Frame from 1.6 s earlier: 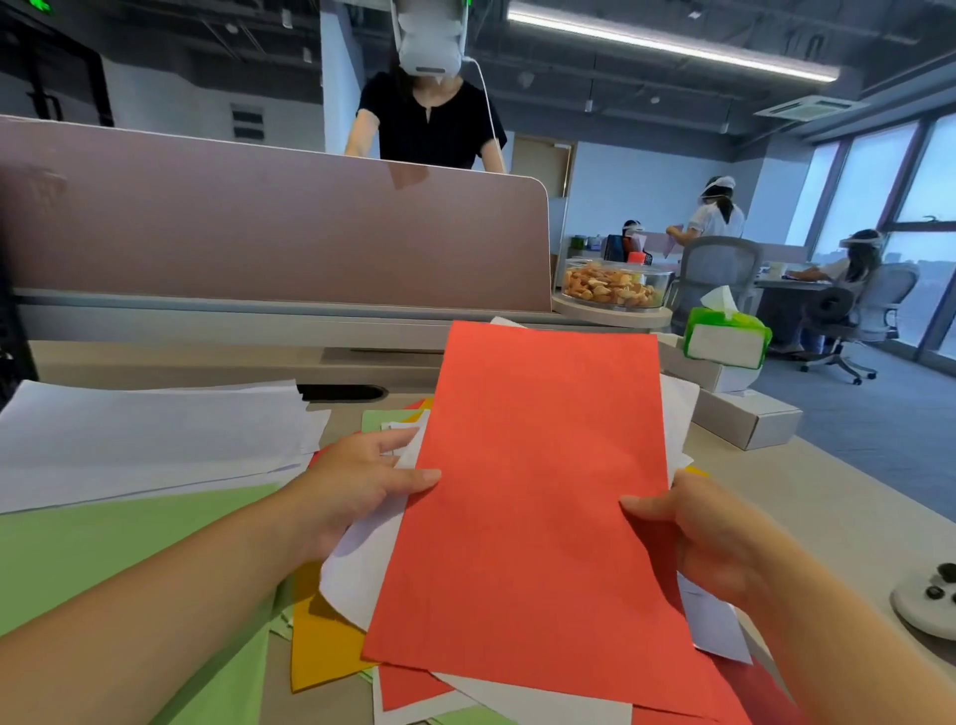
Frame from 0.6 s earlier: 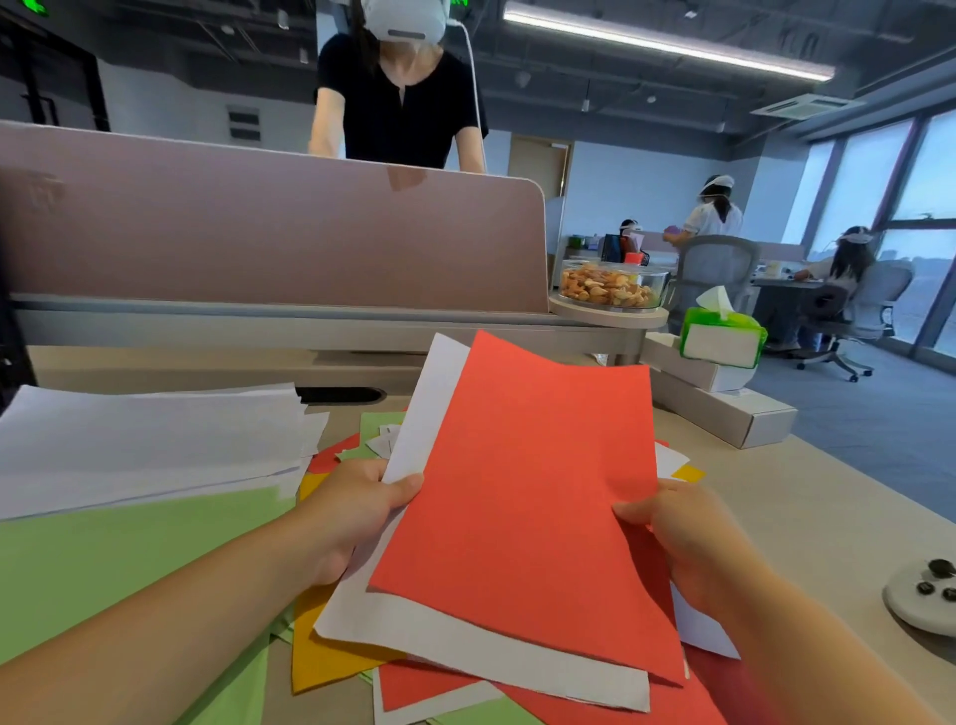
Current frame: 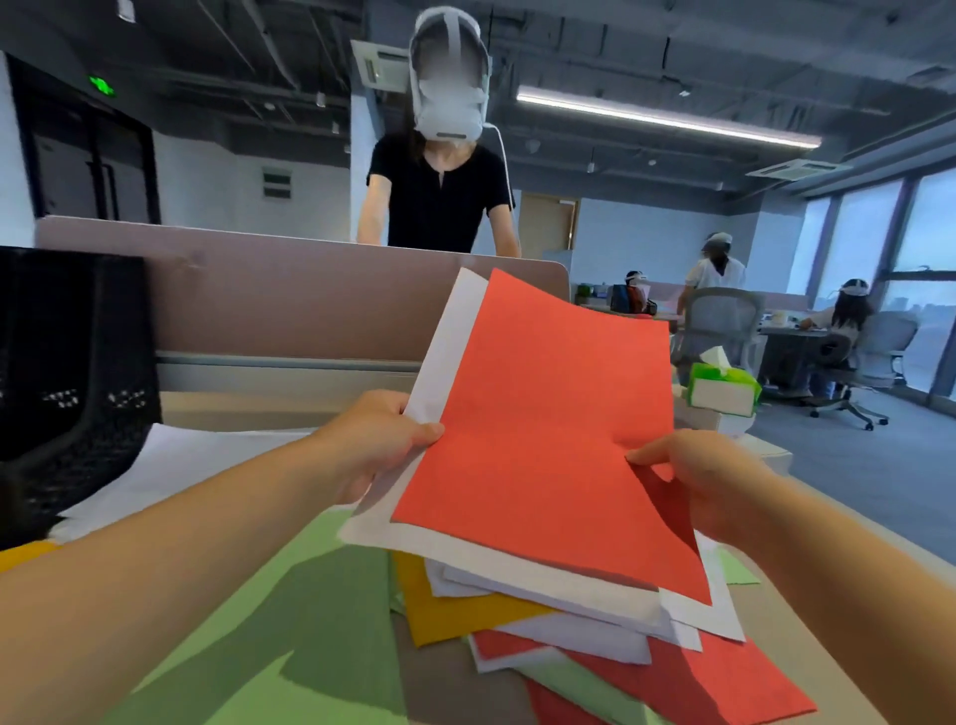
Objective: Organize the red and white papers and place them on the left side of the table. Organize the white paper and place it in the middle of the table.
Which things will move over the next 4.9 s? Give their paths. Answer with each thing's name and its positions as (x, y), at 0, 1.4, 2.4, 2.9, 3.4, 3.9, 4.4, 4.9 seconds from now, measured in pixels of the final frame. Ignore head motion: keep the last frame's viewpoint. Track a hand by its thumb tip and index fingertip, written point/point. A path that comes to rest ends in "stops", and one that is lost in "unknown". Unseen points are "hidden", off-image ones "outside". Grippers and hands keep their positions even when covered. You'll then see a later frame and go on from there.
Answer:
red paper sheet: (556, 433) outside (371, 483) (358, 485) (154, 436) outside hidden outside
white paper sheet: (403, 501) outside (247, 482) (274, 472) stops
left hand: (442, 431)/(449, 430) outside (171, 442)/(193, 412) (221, 419)/(215, 411) (39, 456)/(75, 442) unknown
right hand: (631, 469)/(619, 453) (41, 579)/(32, 567) (420, 494)/(423, 492) (407, 486)/(404, 479) (255, 438)/(246, 428) outside outside (187, 544)/(185, 551)

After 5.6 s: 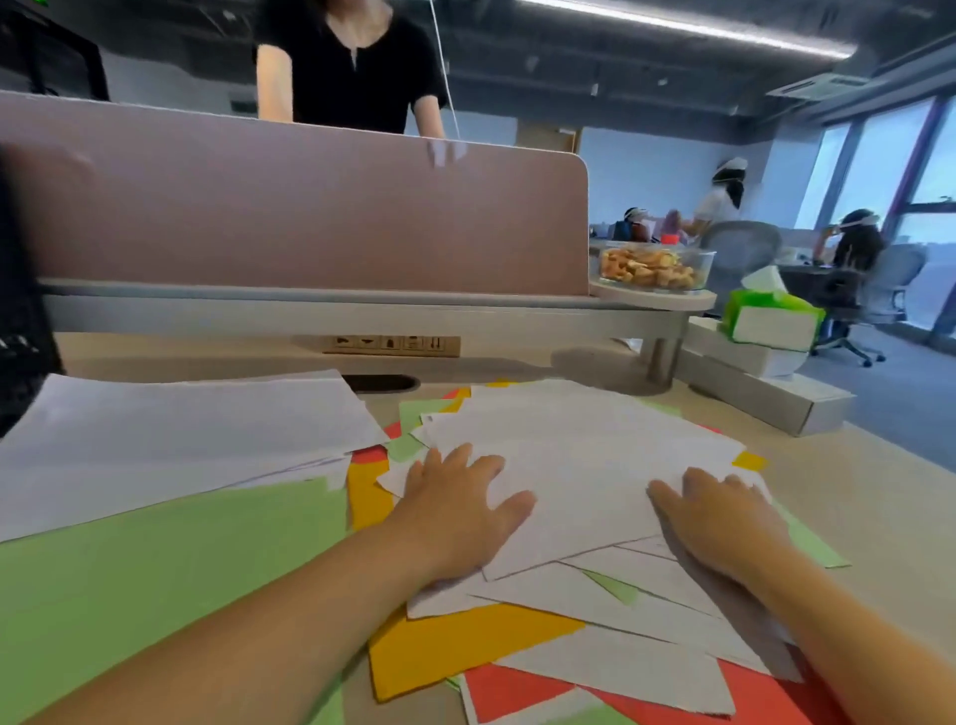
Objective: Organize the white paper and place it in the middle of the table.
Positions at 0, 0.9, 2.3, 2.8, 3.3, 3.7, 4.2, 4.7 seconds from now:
stack of white paper: (575, 463) (594, 474) (604, 413) (597, 404) (564, 402) (431, 367) (279, 423) (189, 435)
left hand: (530, 492)/(509, 454) (486, 491)/(510, 459) (469, 421)/(464, 415) (498, 385)/(475, 373) (464, 354)/(463, 363) (230, 389)/(245, 385) outside (331, 399)/(352, 391)
right hand: (658, 474)/(676, 503) (749, 467)/(751, 475) (771, 439)/(756, 409) (778, 415)/(755, 380) (723, 424)/(709, 426) (531, 385)/(519, 392) (300, 407)/(333, 417) (544, 427)/(532, 437)

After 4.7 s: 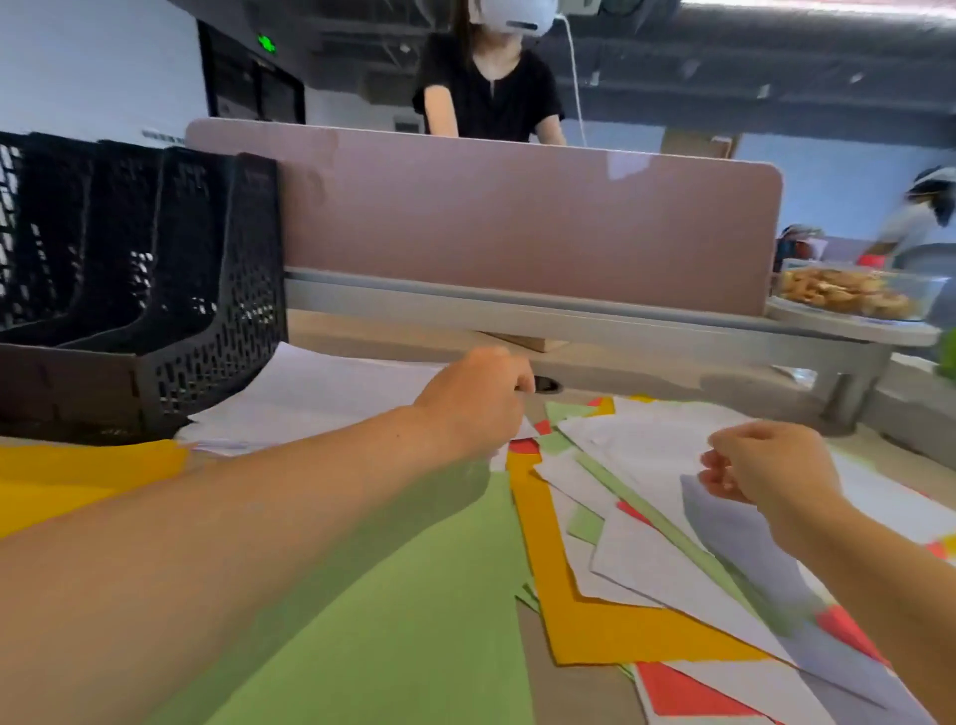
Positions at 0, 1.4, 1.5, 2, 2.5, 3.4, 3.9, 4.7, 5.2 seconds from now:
few white paper sheets: (695, 463) (695, 463) (799, 520) (817, 565) (809, 539) (786, 544) (763, 503) (511, 548) (486, 340)
green paper sheet: (702, 561) (702, 561) (702, 561) outside (656, 566) (630, 555) (599, 465) (174, 707) (531, 492)
left hand: (514, 387)/(530, 383) (698, 487)/(658, 456) (703, 477)/(663, 462) (723, 472)/(703, 504) (720, 478)/(705, 444) (697, 459)/(707, 475) (691, 378)/(688, 390) (252, 562)/(258, 541) (187, 307)/(286, 392)
right hand: (722, 449)/(707, 456) outside outside (920, 570)/(905, 578) outside/(931, 531) (948, 556)/(922, 536) (954, 487)/(926, 478) (573, 541)/(577, 544) (519, 424)/(510, 411)

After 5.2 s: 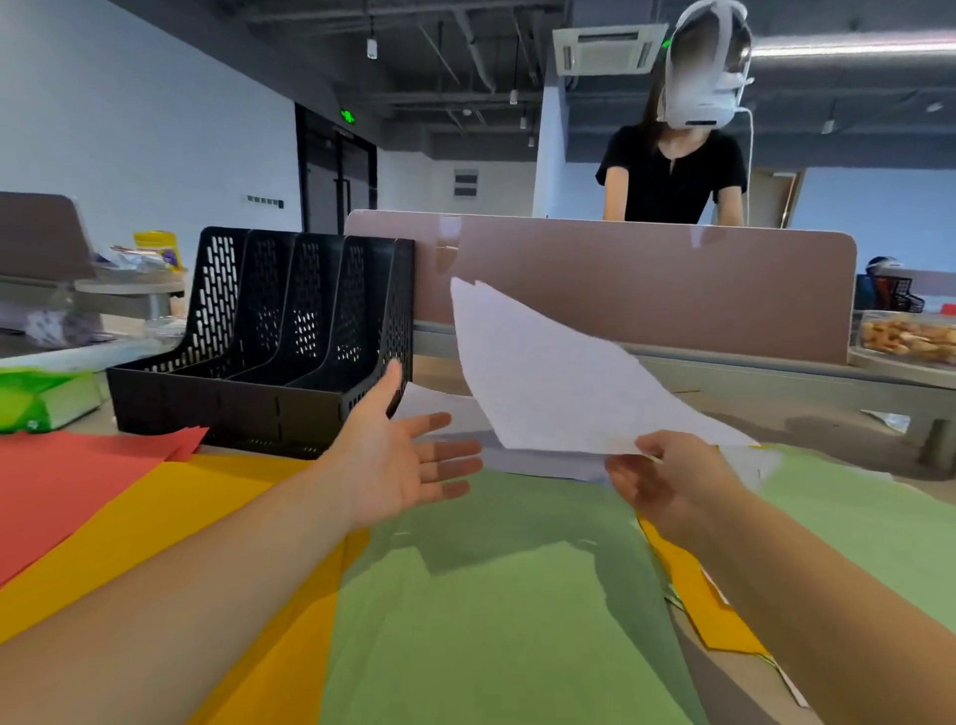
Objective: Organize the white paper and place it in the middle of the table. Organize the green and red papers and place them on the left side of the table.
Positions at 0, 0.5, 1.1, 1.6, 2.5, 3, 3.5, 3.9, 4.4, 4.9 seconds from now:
few white paper sheets: (568, 381) (523, 431) (458, 436) stops
green paper sheet: (874, 523) (874, 523) (874, 523) (874, 523) (874, 523) (832, 608) (865, 589) (843, 549) (876, 555) outside
yellow paper sheet: hidden hidden hidden outside outside outside (796, 577) (803, 541) (825, 568) (878, 573)
few white paper sheets: hidden hidden hidden (924, 680) (924, 680) outside outside (853, 434) (873, 451) outside
left hand: (409, 363)/(459, 423) (426, 427)/(435, 431) (568, 421)/(575, 423) (841, 524)/(780, 500) (822, 530)/(776, 500) (812, 500)/(790, 461) (842, 513)/(828, 510) (834, 475)/(821, 492) (839, 517)/(834, 521) (822, 499)/(823, 497)
right hand: (633, 453)/(626, 442) (530, 453)/(528, 449) (664, 465)/(654, 468) outside outside outside outside outside outside outside

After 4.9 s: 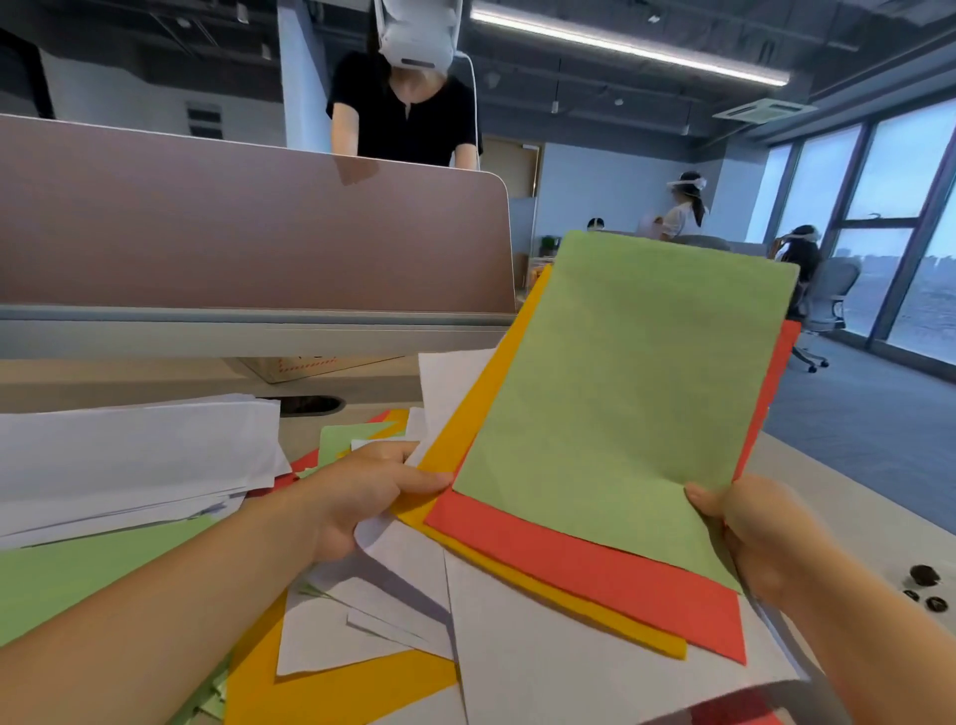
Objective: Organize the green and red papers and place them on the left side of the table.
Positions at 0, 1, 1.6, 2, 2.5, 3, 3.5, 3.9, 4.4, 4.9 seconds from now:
green paper sheet: (635, 396) (656, 474) (604, 487) (508, 437) (342, 451) (342, 466) (267, 510) outside outside outside
red paper sheet: (597, 571) (611, 568) (604, 587) (498, 554) (299, 563) (300, 615) outside outside hidden hidden
yellow paper sheet: (478, 556) (515, 549) (545, 600) (446, 589) (210, 605) (224, 673) outside hidden hidden hidden
few white paper sheets: (515, 628) (462, 467) (452, 451) (331, 402) outside (92, 471) stops
left hand: (452, 472)/(462, 466) (431, 517)/(449, 495) (425, 487)/(433, 487) (277, 454)/(292, 473) outside (70, 513)/(97, 510) (38, 557)/(9, 560) outside unknown
right hand: (677, 498)/(662, 480) (718, 528)/(713, 525) (687, 534)/(682, 539) (595, 499)/(577, 495) (422, 508)/(422, 499) (430, 516)/(410, 506) (363, 518)/(342, 527) (59, 614)/(20, 634) outside outside

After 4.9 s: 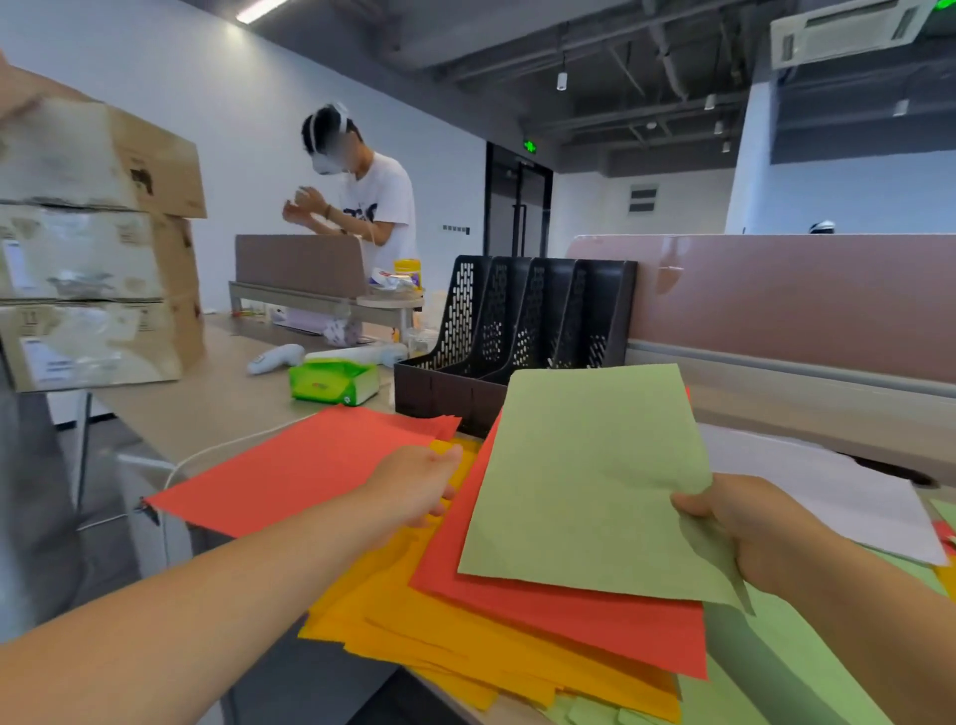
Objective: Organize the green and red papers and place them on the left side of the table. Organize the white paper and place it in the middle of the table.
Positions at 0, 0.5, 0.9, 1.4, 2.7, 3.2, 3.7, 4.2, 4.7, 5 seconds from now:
green paper sheet: (595, 481) (386, 469) (365, 448) (545, 468) outside stops
red paper sheet: (568, 610) (288, 541) (253, 480) (281, 465) hidden hidden hidden hidden hidden hidden
left hand: (461, 447)/(459, 474) (266, 493)/(266, 464) (214, 476)/(222, 463) (454, 450)/(468, 435) outside outside outside outside outside outside
right hand: (674, 512)/(667, 513) (460, 468)/(480, 474) (437, 455)/(440, 455) (647, 493)/(653, 499) outside outside outside outside outside outside

